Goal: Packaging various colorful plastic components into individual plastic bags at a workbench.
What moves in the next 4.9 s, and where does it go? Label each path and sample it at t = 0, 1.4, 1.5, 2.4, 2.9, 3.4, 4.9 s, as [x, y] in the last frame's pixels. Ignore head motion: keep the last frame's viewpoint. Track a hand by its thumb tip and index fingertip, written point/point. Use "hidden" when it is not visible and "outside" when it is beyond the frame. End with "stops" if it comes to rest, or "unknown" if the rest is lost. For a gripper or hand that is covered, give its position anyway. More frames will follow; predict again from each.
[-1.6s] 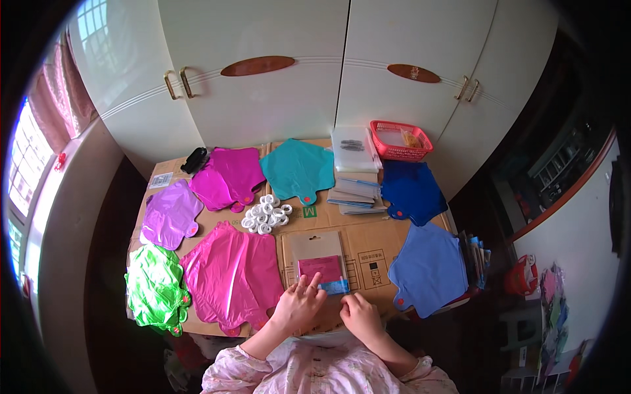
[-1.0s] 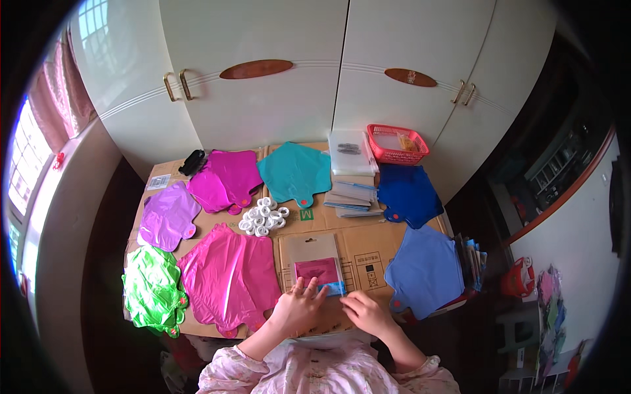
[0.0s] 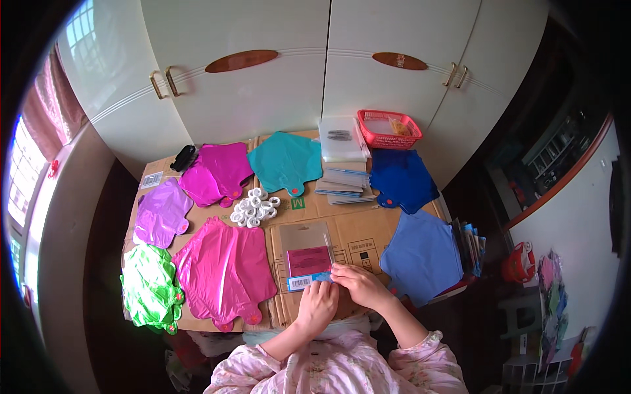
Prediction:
clear packet of folded balloons: [308, 256] [306, 259] [307, 259] [326, 254] [482, 226] [471, 243] hidden
left hand: [331, 297]/[332, 290] [293, 298]/[290, 294] [292, 292]/[287, 292] [307, 288]/[310, 283] [300, 283]/[308, 284] [284, 336]/[287, 334] [219, 353]/[224, 351]
right hand: [346, 281]/[334, 276] [336, 287]/[336, 278] [336, 285]/[338, 278] [355, 280]/[349, 279] [491, 251]/[494, 248] [473, 262]/[476, 262] [229, 313]/[230, 308]

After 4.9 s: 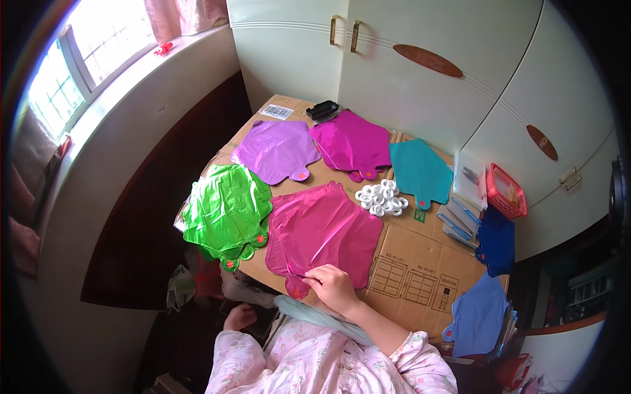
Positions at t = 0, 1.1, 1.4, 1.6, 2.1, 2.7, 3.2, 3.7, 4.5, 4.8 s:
pink star foil balloon: [321, 234] [327, 237] [324, 237] [329, 234] [380, 232] [505, 283] [477, 287] [504, 290] stops
light blue star foil balloon: [479, 315] [479, 315] [479, 315] [479, 315] [479, 315] [479, 315] [479, 315] [482, 315] [478, 313] [507, 334]
left hand: [238, 299]/[244, 300] [237, 303]/[243, 304] [191, 280]/[188, 279] [255, 262]/[251, 252] [314, 272]/[313, 225] [298, 267]/[306, 219] [385, 288]/[402, 273] [422, 300]/[436, 288] [440, 317]/[451, 316] [437, 327]/[453, 326]
right hand: [305, 281]/[309, 276] [318, 261]/[320, 265] [317, 262]/[319, 265] [326, 259]/[325, 260] [388, 239]/[379, 228] [417, 311]/[422, 310] [402, 308]/[412, 298] [454, 313]/[455, 314] [471, 318]/[471, 319] [529, 349]/[528, 351]

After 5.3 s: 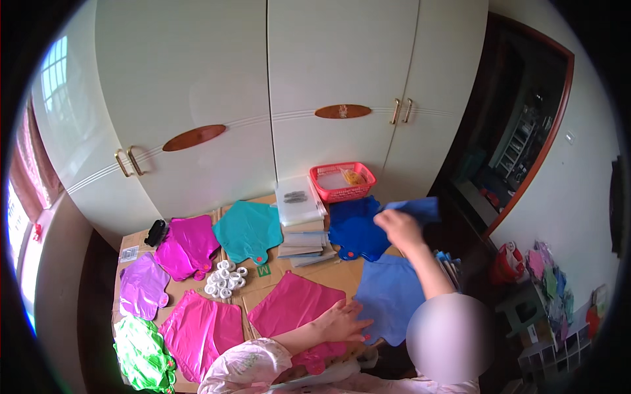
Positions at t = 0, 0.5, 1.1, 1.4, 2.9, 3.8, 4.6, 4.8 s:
light blue star foil balloon: [412, 211] [367, 227] [371, 225] [381, 223] [291, 167] [260, 222] [296, 192] [297, 192]
dark blue star foil balloon: [357, 230] [357, 230] [342, 235] [357, 231] [280, 174] [223, 236] [300, 194] [287, 198]
teal star foil balloon: [247, 230] [247, 230] [247, 230] [247, 230] [247, 230] [247, 230] [280, 169] [286, 159]
left hand: [362, 338]/[371, 319] [326, 316]/[329, 299] [347, 258]/[342, 239] [349, 262]/[340, 245] [245, 235]/[248, 228] [233, 268]/[237, 263] [245, 258]/[245, 243] [246, 258]/[246, 242]
right hand: [383, 222]/[381, 221] [337, 242]/[341, 243] [343, 233]/[347, 235] [364, 224]/[367, 221] [271, 201]/[268, 199] [247, 252]/[249, 248] [302, 153]/[304, 158] [303, 134]/[305, 136]

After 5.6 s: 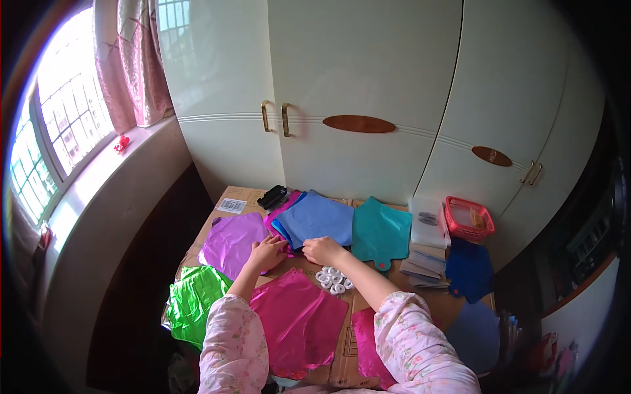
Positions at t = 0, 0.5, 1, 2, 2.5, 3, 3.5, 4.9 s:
light blue star foil balloon: [319, 221] [322, 221] [356, 213] [255, 240] [257, 238] [255, 216] [252, 180] [214, 295]
dark blue star foil balloon: [280, 229] [282, 228] [260, 235] [217, 249] [223, 253] hidden hidden [186, 325]
magenta star foil balloon: [284, 212] [286, 212] [349, 173] hidden hidden hidden hidden hidden
lilac star foil balloon: [235, 242] [235, 242] [235, 242] [235, 242] [217, 238] [253, 213] [248, 165] [177, 299]
green star foil balloon: [196, 302] [196, 302] [196, 302] [196, 302] [196, 302] [196, 302] [196, 302] [203, 336]
left hand: [285, 256]/[285, 243] [295, 248]/[296, 245] [300, 253]/[297, 235] [232, 273]/[224, 256] [232, 273]/[232, 269] [234, 271]/[223, 253] [223, 278]/[210, 259] [204, 347]/[204, 342]
right hand: [306, 255]/[308, 252] [305, 243]/[308, 240] [380, 169]/[381, 173] [247, 276]/[250, 275] [246, 266]/[247, 262] [271, 215]/[271, 217] [243, 216]/[237, 216] [225, 330]/[222, 329]

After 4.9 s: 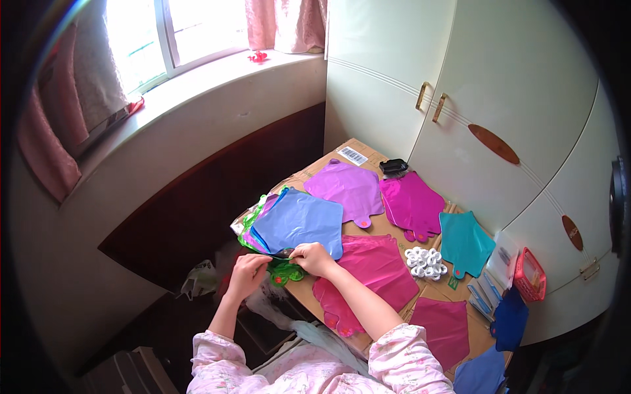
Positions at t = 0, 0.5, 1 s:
left hand: [265, 265]/[269, 260] [280, 268]/[285, 261] [262, 252]/[255, 252]

